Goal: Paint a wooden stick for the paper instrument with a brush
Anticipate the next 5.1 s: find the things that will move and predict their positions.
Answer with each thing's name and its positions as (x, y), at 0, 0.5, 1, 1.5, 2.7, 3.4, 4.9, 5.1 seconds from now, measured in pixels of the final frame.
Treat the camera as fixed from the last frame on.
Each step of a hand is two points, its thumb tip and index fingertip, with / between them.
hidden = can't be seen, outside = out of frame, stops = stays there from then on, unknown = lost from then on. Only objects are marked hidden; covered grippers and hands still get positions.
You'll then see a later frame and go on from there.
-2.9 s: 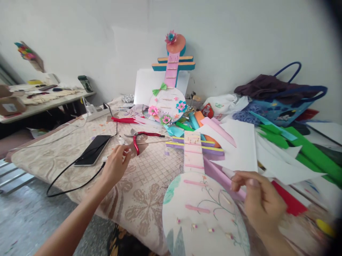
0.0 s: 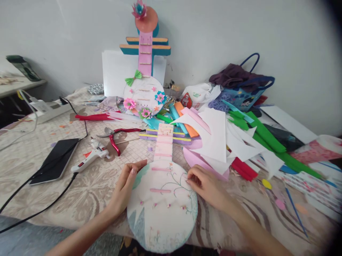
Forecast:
left hand: (136, 169)/(142, 169) (136, 169)/(139, 172) (138, 171)/(142, 171) (151, 145)/(150, 146) (148, 146)/(146, 148) (149, 148)/(145, 151) (150, 152)/(146, 157) (152, 155)/(147, 160)
right hand: (190, 180)/(190, 182) (198, 171)/(197, 172) (192, 171)/(187, 169) (185, 150)/(177, 148) (184, 159)/(170, 156) (183, 183)/(172, 191) (185, 175)/(180, 174) (187, 170)/(183, 168)

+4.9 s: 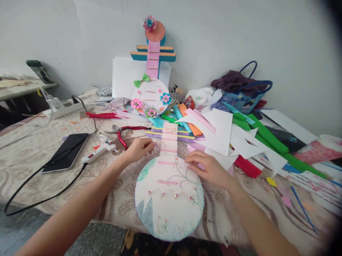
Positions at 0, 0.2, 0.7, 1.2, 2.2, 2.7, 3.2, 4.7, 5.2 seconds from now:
paper lute with painted round body and purple pegs: (169, 183) (169, 183) (169, 183) (169, 183) (169, 183) (169, 183) hidden (148, 175) (132, 165)
left hand: (157, 146)/(152, 151) (158, 149)/(153, 155) (140, 138)/(137, 135) (138, 139)/(135, 136) (140, 145)/(136, 144) (145, 143)/(141, 142) unknown
right hand: (191, 167)/(185, 166) (192, 163)/(188, 162) (190, 165)/(186, 165) (189, 165)/(186, 167) (190, 161)/(191, 167) (189, 163)/(187, 166) (187, 163)/(184, 168) (187, 147)/(183, 144) (185, 140)/(183, 139)

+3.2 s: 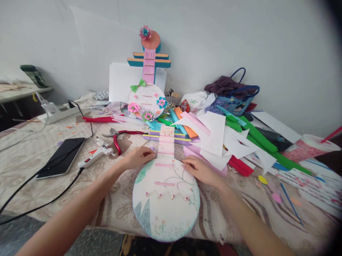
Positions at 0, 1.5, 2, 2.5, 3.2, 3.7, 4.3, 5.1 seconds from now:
paper lute with painted round body and purple pegs: hidden (145, 176) (130, 167) (146, 170) (163, 174) stops
short pale wooden stick: hidden hidden hidden (154, 132) (199, 138) (170, 172) (169, 175) (170, 175)
right hand: (183, 164)/(181, 169) (183, 149)/(179, 146) (181, 142)/(179, 141) (165, 134)/(165, 134) (214, 146)/(212, 145) (191, 168)/(189, 171) (191, 175)/(192, 177) (192, 176)/(192, 178)

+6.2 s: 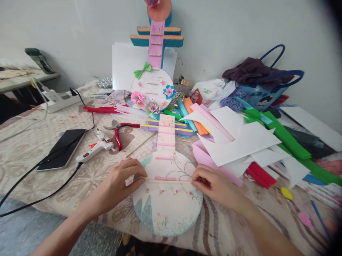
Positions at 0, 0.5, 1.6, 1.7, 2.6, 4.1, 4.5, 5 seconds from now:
short pale wooden stick: (169, 181) (172, 181) (170, 182) (170, 182) (172, 182) (171, 182) (171, 174) (177, 161)
left hand: (143, 179)/(146, 181) (149, 179)/(150, 183) (147, 179)/(146, 183) (146, 179)/(146, 183) (148, 178)/(148, 183) (147, 178)/(147, 182) (149, 174)/(151, 174) (165, 159)/(166, 162)
right hand: (197, 182)/(197, 186) (197, 181)/(196, 186) (196, 182)/(195, 186) (196, 182)/(195, 186) (199, 177)/(197, 182) (197, 186)/(196, 187) (198, 174)/(197, 178) (199, 166)/(198, 168)

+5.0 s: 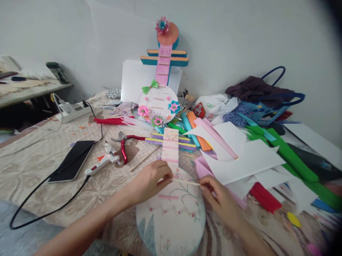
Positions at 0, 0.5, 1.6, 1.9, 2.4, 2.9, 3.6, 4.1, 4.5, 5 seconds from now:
short pale wooden stick: (181, 181) (170, 163) (199, 182) (199, 184) (204, 182) (208, 192) (235, 237) outside outside outside
thin blue paintbrush: outside outside outside outside outside outside outside outside (333, 253) outside
left hand: (170, 179)/(171, 182) (163, 164)/(162, 165) (191, 186)/(188, 189) (193, 187)/(187, 189) (191, 182)/(187, 184) (196, 201)/(196, 201) outside/(236, 243) outside outside outside
right hand: (202, 186)/(201, 188) (200, 184)/(194, 178) (212, 178)/(208, 178) (214, 184)/(209, 184) (223, 181)/(218, 183) (228, 184)/(222, 185) (255, 207)/(243, 201) outside outside outside

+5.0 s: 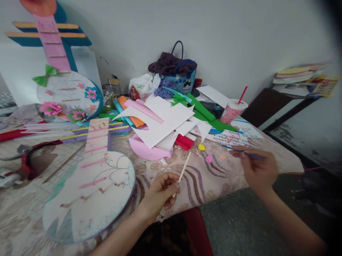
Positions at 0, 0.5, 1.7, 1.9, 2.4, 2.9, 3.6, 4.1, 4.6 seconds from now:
short pale wooden stick: (182, 174) (182, 172) (177, 177) (152, 162) (107, 143) (105, 152) stops
thin blue paintbrush: (247, 154) (245, 151) (214, 141) (209, 139) (134, 126) (130, 135) (135, 131) (131, 133) (126, 136)
left hand: (181, 184)/(180, 181) (182, 188)/(181, 183) (175, 194)/(174, 185) (144, 181)/(148, 172) (99, 152)/(108, 149) (97, 160)/(107, 157) (93, 160)/(103, 158) (95, 160)/(105, 158) (96, 161)/(105, 159)

